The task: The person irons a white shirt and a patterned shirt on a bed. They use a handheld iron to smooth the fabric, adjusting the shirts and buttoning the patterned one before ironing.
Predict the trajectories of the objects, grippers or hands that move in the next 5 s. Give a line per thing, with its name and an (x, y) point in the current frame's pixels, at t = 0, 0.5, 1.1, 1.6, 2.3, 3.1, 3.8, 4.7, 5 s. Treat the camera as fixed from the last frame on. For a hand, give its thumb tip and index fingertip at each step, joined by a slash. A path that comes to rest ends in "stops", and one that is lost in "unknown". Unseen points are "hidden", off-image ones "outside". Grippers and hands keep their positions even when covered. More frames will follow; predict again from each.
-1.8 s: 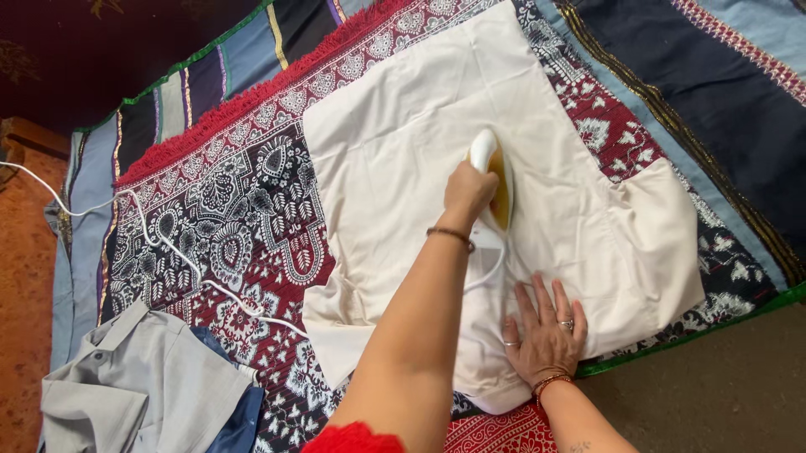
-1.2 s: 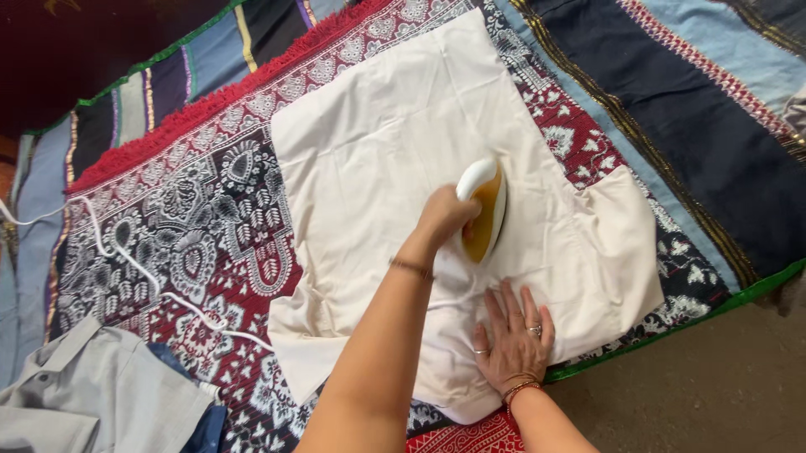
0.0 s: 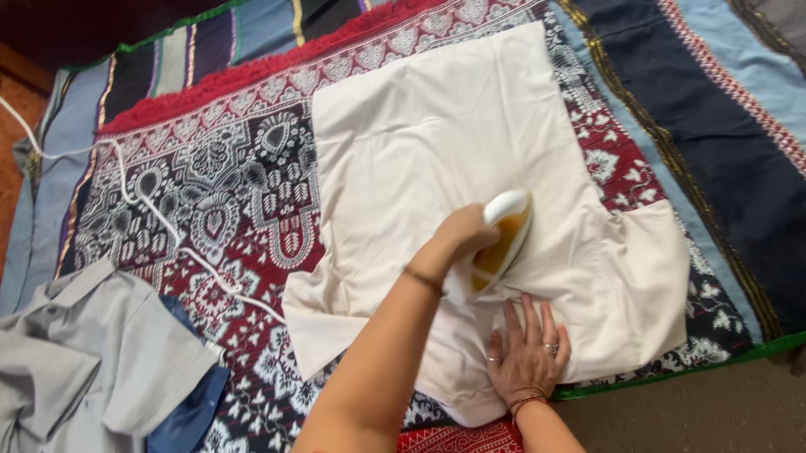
white and yellow iron: (496, 244) (428, 172) (355, 270) (243, 256) (209, 292) stops
white short-sleeved shirt: (463, 211) (463, 211) (463, 211) (463, 211) (460, 245) outside outside (195, 365) (160, 335)
left hand: (489, 235)/(491, 228) (421, 175)/(422, 175) (355, 264)/(358, 260) (227, 266)/(220, 275) (307, 377)/(306, 375) unknown
right hand: (495, 332)/(509, 301) (495, 334)/(507, 301) (498, 335)/(511, 304) (500, 334)/(510, 305) (471, 448)/(465, 411) unknown

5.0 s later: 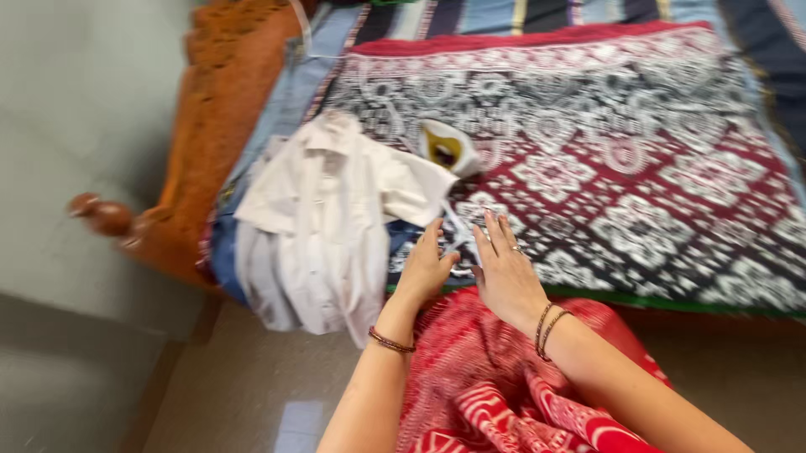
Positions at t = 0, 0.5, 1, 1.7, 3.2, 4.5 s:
grey-mauve patterned shirt: outside outside outside (695, 280) (603, 376) (554, 287)
left hand: (457, 256)/(438, 219) (618, 278)/(613, 235) (756, 281)/(765, 243) (732, 273)/(740, 264) (599, 395)/(616, 354) (561, 237)/(578, 227)
right hand: (478, 268)/(479, 227) (663, 284)/(701, 255) outside (757, 307)/(749, 296) outside/(748, 394) (638, 323)/(604, 299)

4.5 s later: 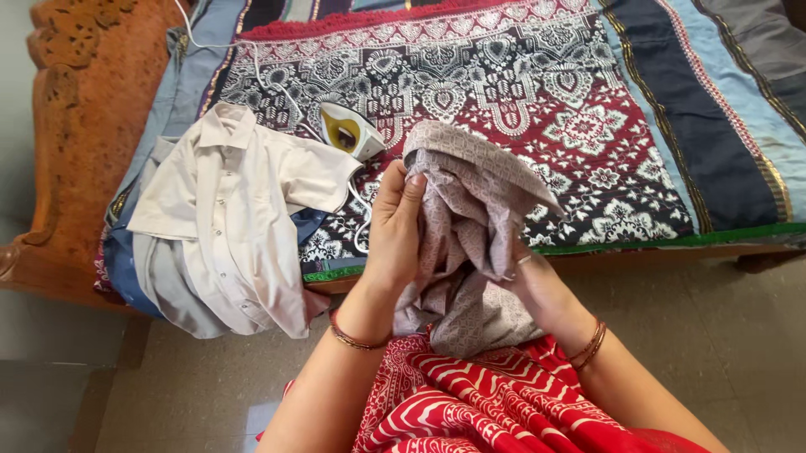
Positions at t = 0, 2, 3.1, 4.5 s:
grey-mauve patterned shirt: (469, 233) outside (487, 159) (491, 164)
right hand: (511, 246)/(493, 232) (767, 33)/(762, 14) (484, 212)/(486, 204) (478, 197)/(482, 196)

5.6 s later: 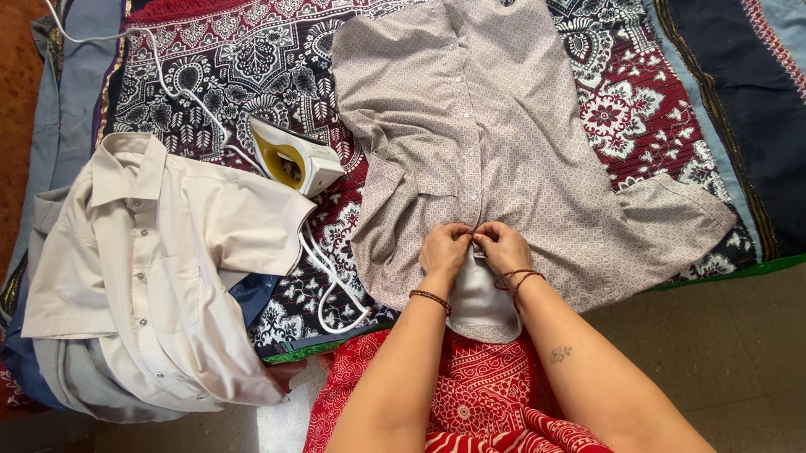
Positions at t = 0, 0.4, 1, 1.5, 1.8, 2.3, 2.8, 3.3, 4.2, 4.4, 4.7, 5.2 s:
left hand: (468, 234)/(468, 231) (471, 234)/(469, 230) (474, 235)/(470, 235) (476, 234)/(468, 235) (474, 233)/(468, 235) (477, 238)/(472, 236) (475, 234)/(470, 235) (477, 237)/(475, 235) (476, 238)/(473, 236) (477, 234)/(471, 236) (477, 230)/(471, 234) (449, 267)/(437, 252)
right hand: (476, 237)/(479, 234) (478, 234)/(479, 232) (479, 235)/(480, 233) (480, 234)/(483, 233) (479, 236)/(491, 229) (482, 238)/(495, 234) (481, 235)/(490, 231) (483, 236)/(486, 230) (484, 237)/(500, 229) (487, 238)/(502, 231) (488, 240)/(500, 233) (488, 297)/(487, 266)

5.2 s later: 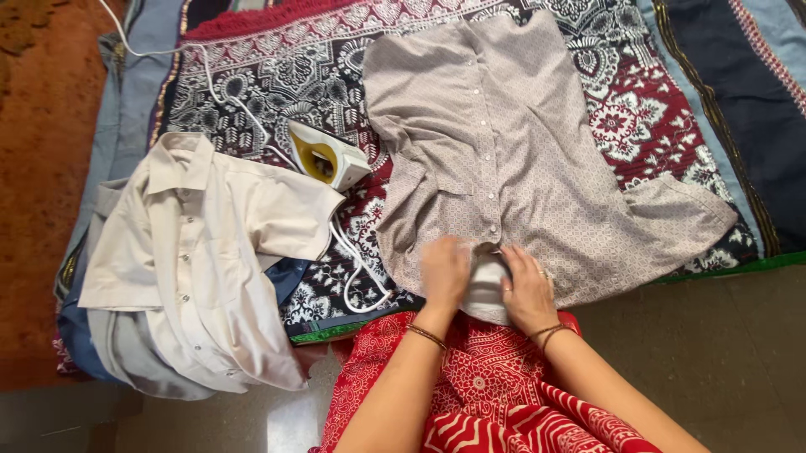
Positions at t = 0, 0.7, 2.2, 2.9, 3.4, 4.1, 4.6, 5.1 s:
white and yellow iron: (326, 156) (326, 156) (326, 156) (330, 153) (335, 142) (445, 141) (458, 221) (452, 205)
grey-mauve patterned shirt: (500, 161) (494, 182) (504, 169) (493, 168) stops
left hand: (464, 252)/(454, 239) (343, 269)/(329, 270) (309, 228)/(288, 219) (315, 171)/(310, 173) (330, 138)/(328, 141) (443, 124)/(439, 125) (455, 213)/(432, 205) (450, 190)/(431, 185)
right hand: (500, 281)/(500, 252) (478, 337)/(489, 324) (424, 244)/(427, 244) (415, 241)/(427, 220) (432, 264)/(444, 236) (495, 239)/(510, 214) stops

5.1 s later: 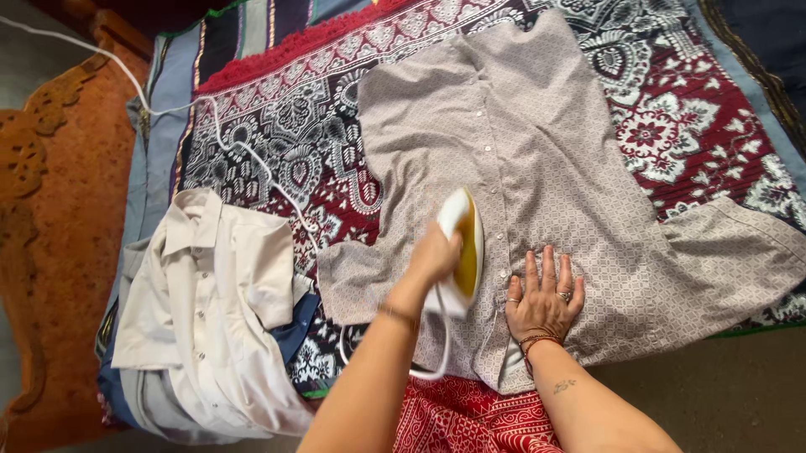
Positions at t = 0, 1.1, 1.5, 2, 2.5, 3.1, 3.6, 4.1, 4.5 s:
white and yellow iron: (458, 252) (407, 269) (415, 221) (449, 199) (498, 257) (544, 217) (574, 282) (611, 317) (678, 311)
grey-mauve patterned shirt: (504, 201) (504, 201) (504, 201) (504, 201) (504, 201) (488, 194) (489, 194) (483, 190) (493, 198)
left hand: (456, 232)/(437, 226) (403, 256)/(385, 258) (409, 206)/(397, 206) (441, 182)/(421, 179) (492, 238)/(470, 235) (544, 192)/(516, 185) (570, 259)/(544, 246) (599, 304)/(576, 279) (667, 297)/(652, 268)
right hand: (515, 282)/(532, 253) (516, 280)/(535, 252) (513, 282)/(532, 253) (511, 282)/(529, 252) (594, 206)/(617, 191) (691, 182)/(718, 171) (767, 233)/(790, 240) (760, 234)/(759, 244) (778, 238)/(767, 244)

